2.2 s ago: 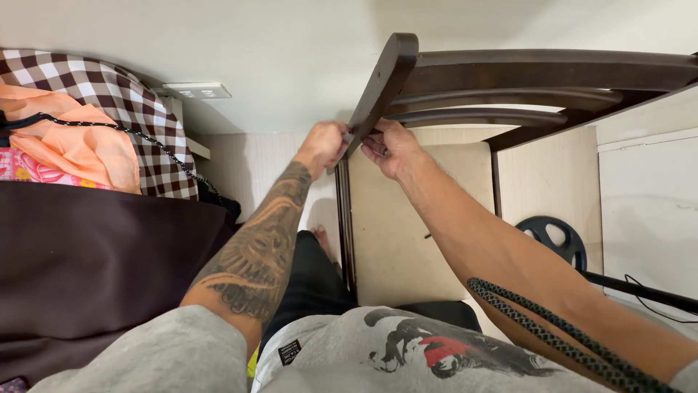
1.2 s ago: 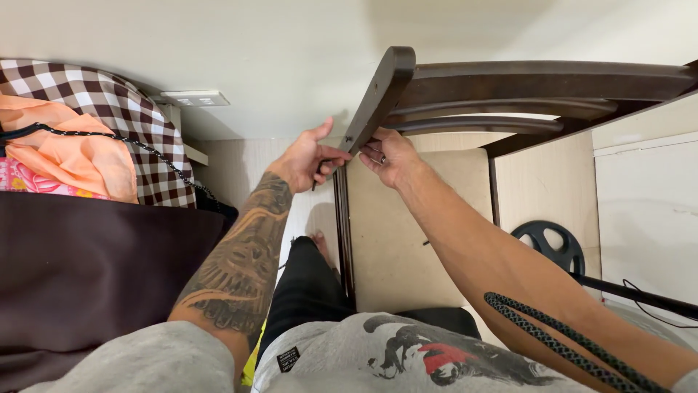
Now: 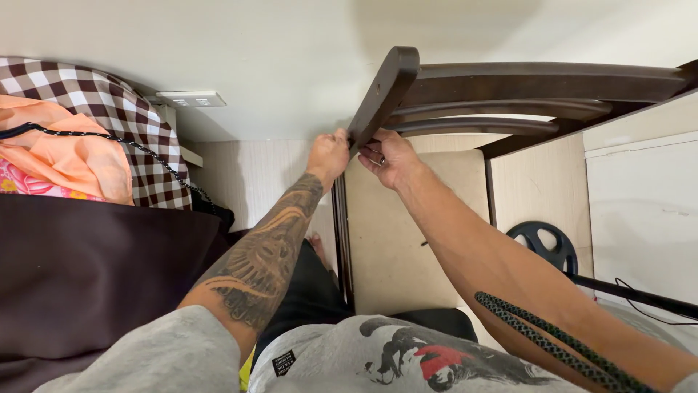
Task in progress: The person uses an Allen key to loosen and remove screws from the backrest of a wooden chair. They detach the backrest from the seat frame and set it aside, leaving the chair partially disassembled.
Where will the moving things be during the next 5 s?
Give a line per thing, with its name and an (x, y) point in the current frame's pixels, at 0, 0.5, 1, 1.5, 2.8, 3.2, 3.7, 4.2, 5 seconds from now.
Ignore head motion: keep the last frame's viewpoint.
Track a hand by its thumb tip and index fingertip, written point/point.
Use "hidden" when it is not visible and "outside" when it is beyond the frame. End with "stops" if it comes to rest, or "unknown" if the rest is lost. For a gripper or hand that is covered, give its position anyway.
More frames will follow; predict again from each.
black Allen key: hidden hidden hidden hidden (319, 177) (306, 182) (292, 189) (297, 222) hidden
dark metal screw: (348, 142) (348, 143) (351, 141) (347, 148) (344, 134) (344, 138) (301, 147) (309, 181) (346, 192)
left hand: (340, 131)/(344, 153) (343, 135)/(346, 142) (336, 134)/(341, 146) (343, 133)/(347, 135) (346, 137)/(344, 132) (341, 140)/(342, 139) (286, 143)/(291, 154) (298, 174)/(300, 186) (335, 196)/(337, 197)
right hand: (370, 128)/(366, 132) (375, 130)/(373, 130) (375, 130)/(372, 130) (374, 129)/(370, 130) (371, 134)/(365, 132) (369, 134)/(362, 131) (388, 121)/(384, 123) (388, 111)/(379, 115) (387, 108)/(371, 120)

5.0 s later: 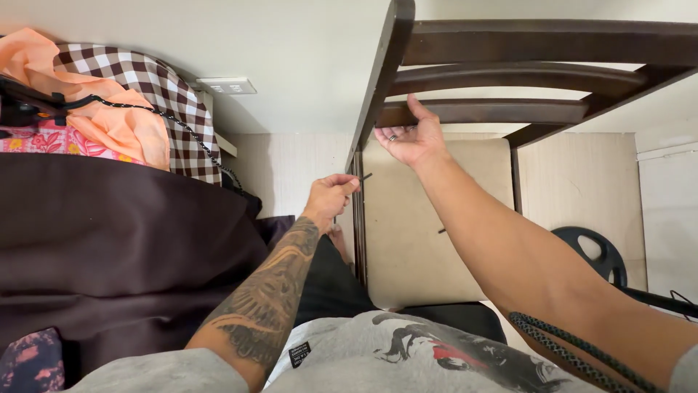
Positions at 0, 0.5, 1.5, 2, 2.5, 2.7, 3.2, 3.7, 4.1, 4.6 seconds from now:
dark wooden backrest slat: (545, 44) (557, 35) (573, 22) (586, 26) (599, 17) (618, 11) (528, 160) (457, 183) (498, 186) (498, 186)
dark wooden backrest slat: (515, 76) (515, 76) (515, 76) (515, 76) (515, 76) (515, 76) (515, 76) (515, 76) (548, 59) (526, 38)
dark metal screw: (365, 177) (419, 206) (635, 230) stops
left hand: (355, 183)/(357, 184) (410, 209)/(409, 203) (386, 81)/(373, 60) (400, 77)/(382, 53) (397, 76)/(375, 56) (413, 79)/(391, 54) (410, 171)/(395, 148) (366, 177)/(352, 163) (382, 93)/(383, 86) (368, 77)/(370, 70)
right hand: (410, 95)/(394, 108) (435, 189)/(431, 191) (598, 86)/(601, 63) (597, 79)/(605, 63) (602, 73)/(615, 61) (607, 74)/(632, 52) (575, 188)/(581, 174) (516, 170)/(534, 151) (595, 102)/(596, 86) (582, 73)/(581, 62)

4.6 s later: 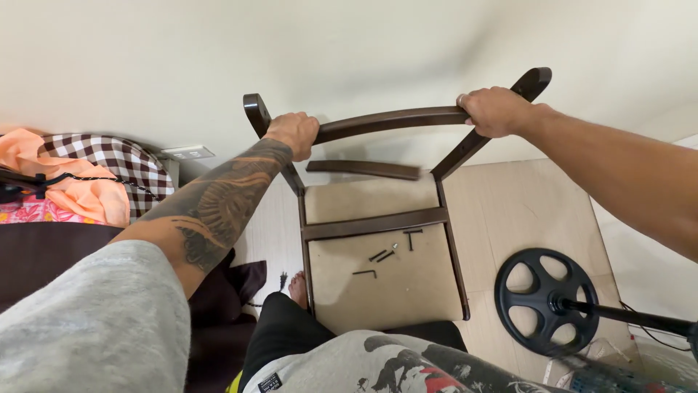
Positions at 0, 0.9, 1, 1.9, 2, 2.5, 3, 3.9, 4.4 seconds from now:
dark wooden backrest slat: (389, 119) (399, 131) (401, 135) (385, 211) stops
dark wooden backrest slat: (363, 169) (363, 169) (363, 169) (363, 169) (363, 169) (363, 169) (298, 187) (288, 229) (402, 235)
left hand: (300, 146)/(304, 139) (327, 145)/(327, 136) (333, 155)/(329, 144) (325, 205)/(306, 200) (329, 201)/(310, 194) (343, 198)/(350, 208) (282, 194)/(281, 183) (259, 291)/(248, 278) (350, 251)/(355, 232)
right hand: (469, 123)/(468, 114) (466, 145)/(464, 133) (469, 142)/(465, 129) (439, 195)/(441, 176) (433, 200)/(441, 177) (362, 203)/(376, 181) (378, 160)/(387, 137) (415, 214)/(426, 204) (449, 233)/(469, 221)

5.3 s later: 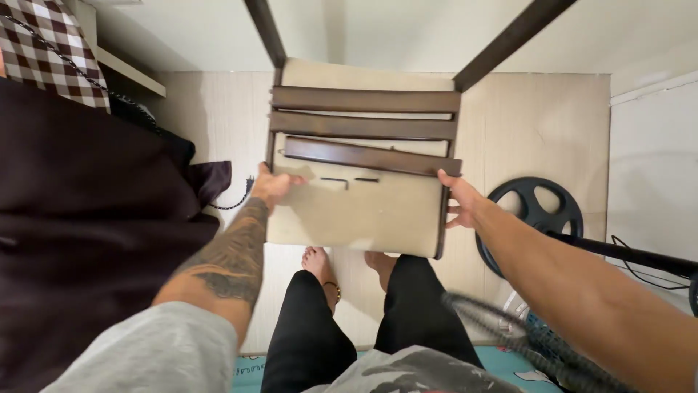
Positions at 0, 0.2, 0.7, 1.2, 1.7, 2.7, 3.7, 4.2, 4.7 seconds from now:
dark wooden backrest slat: (373, 157) (363, 156) (359, 208) (365, 203) (365, 203) (365, 203) (365, 203) (365, 203) (363, 188)
left hand: (298, 181)/(267, 169) (295, 137)/(256, 143) (292, 212)/(268, 199) (293, 181)/(264, 187) (250, 208)/(250, 217) outside/(80, 25) outside/(169, 71) (272, 190)/(253, 175) (261, 169)/(263, 164)
right hand: (439, 173)/(441, 182) (453, 144)/(450, 161) (443, 210)/(453, 199) (468, 186)/(471, 188) (580, 185)/(532, 190) outside outside/(677, 77) (479, 194)/(474, 189) (457, 184)/(460, 182)

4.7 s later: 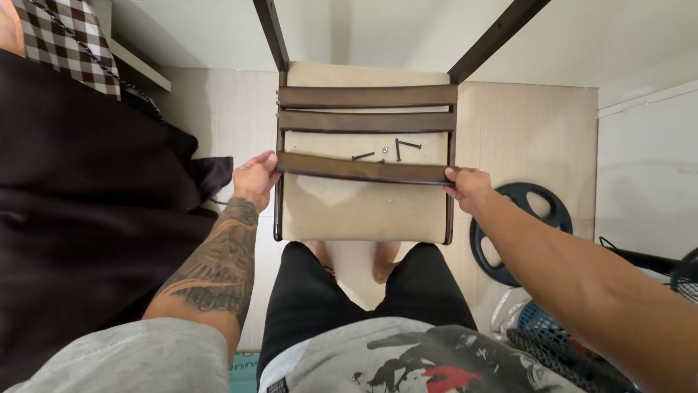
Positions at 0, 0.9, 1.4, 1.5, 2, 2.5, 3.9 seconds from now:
dark wooden backrest slat: (364, 171) (367, 81) (371, 72) (373, 80) (384, 59) (389, 48) (411, 41)
left hand: (273, 153)/(274, 149) (238, 77)/(250, 78) (254, 90)/(261, 92) (258, 102)/(263, 104) (271, 80)/(270, 80) (273, 60)/(274, 59) outside
right hand: (450, 168)/(453, 167) (487, 76)/(504, 79) (481, 47)/(496, 61) (478, 57)/(494, 69) (483, 41)/(477, 45) (489, 33)/(479, 36) (329, 25)/(315, 43)

